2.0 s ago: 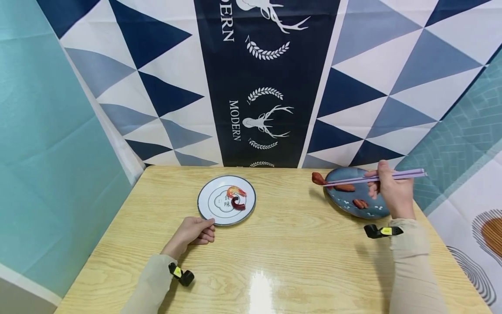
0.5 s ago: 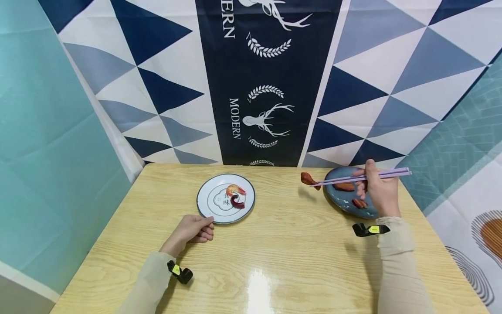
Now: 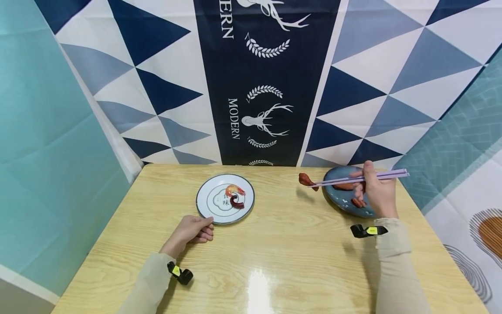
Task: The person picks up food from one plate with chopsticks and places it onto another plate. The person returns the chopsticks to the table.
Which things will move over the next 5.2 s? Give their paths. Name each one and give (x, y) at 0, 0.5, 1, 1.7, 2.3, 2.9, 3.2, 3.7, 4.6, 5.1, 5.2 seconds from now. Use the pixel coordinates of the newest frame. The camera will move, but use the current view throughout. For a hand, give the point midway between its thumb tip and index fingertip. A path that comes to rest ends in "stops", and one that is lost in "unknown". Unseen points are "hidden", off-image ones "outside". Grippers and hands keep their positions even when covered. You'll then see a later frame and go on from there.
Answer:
pair of purple chopsticks: (360, 179) (358, 177) (355, 177) (344, 178) (343, 178) (342, 177) (340, 177) (336, 178) (328, 180) (323, 180) (321, 179)
brown chicken drumstick: (306, 181) (304, 179) (301, 178) (293, 181) (293, 179) (291, 181) (291, 180) (287, 183) (280, 189) (275, 188) (274, 187)
right hand: (368, 169) (366, 167) (364, 167) (352, 168) (353, 168) (351, 167) (350, 166) (346, 167) (336, 170) (331, 169) (330, 169)

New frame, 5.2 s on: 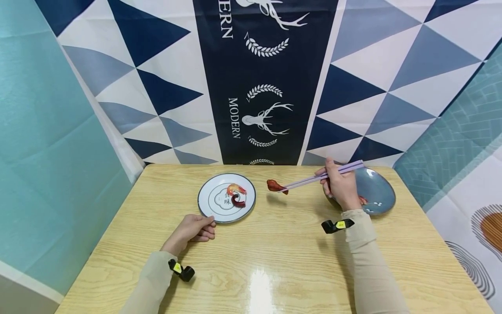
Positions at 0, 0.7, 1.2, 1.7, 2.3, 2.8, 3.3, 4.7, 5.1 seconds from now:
pair of purple chopsticks: (322, 177) (307, 175) (301, 175) (297, 177) (289, 180) (283, 181) (278, 184) (264, 191) (259, 193)
brown chicken drumstick: (275, 186) (262, 187) (257, 187) (253, 189) (247, 193) (242, 194) (238, 199) (228, 205) (224, 204)
right hand: (331, 167) (315, 165) (309, 165) (304, 167) (295, 171) (288, 172) (283, 175) (267, 183) (263, 185)

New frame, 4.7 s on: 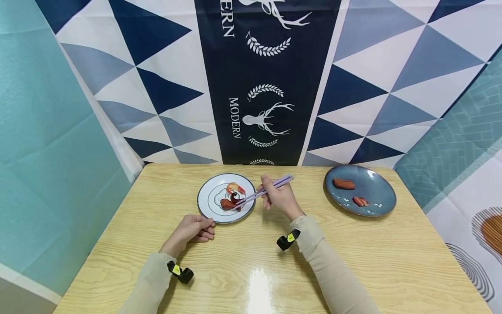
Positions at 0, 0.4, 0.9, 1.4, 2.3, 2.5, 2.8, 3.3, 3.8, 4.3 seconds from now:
pair of purple chopsticks: (264, 192) (259, 194) (261, 193) (271, 190) (309, 185) (317, 183) (325, 180) (341, 182) (365, 186) (389, 195)
right hand: (268, 184) (263, 186) (265, 185) (278, 181) (317, 174) (326, 172) (336, 170) (351, 171) (373, 176) (395, 184)

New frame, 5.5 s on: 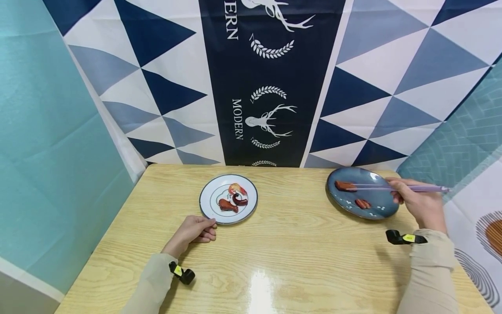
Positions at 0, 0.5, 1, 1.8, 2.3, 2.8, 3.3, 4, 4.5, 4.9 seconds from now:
pair of purple chopsticks: (396, 188) (389, 186) (388, 187) (388, 182) (396, 187) (390, 189) (387, 188) stops
right hand: (396, 180) (388, 182) (387, 184) (391, 174) (398, 178) (388, 186) (387, 187) (387, 187) (385, 186) (388, 181)

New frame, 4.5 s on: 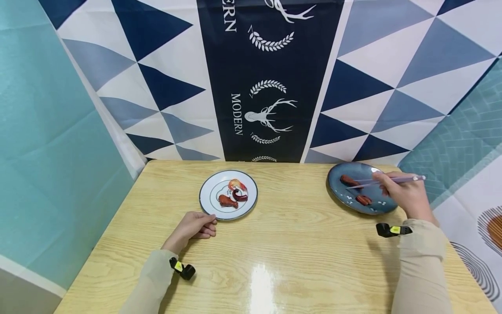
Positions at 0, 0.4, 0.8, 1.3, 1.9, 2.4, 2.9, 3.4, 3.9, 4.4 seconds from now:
long brown meat rib: (351, 182) (352, 182) (351, 182) (351, 182) (348, 184) (345, 187) (344, 188) (346, 187) (345, 186) (341, 189)
right hand: (386, 182) (389, 177) (391, 174) (392, 172) (391, 174) (389, 176) (390, 176) (394, 176) (396, 175) (391, 175)

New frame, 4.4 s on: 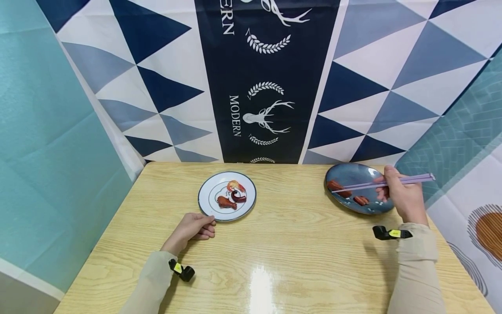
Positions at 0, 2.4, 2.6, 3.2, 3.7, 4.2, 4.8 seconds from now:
pair of purple chopsticks: (382, 184) (355, 180) (352, 180) (341, 179) (331, 177) (326, 176) (315, 179)
long brown meat rib: (339, 189) (314, 193) (311, 192) (303, 193) (295, 192) (291, 194) (283, 199)
right hand: (387, 175) (359, 173) (357, 172) (346, 170) (335, 169) (328, 169) (318, 172)

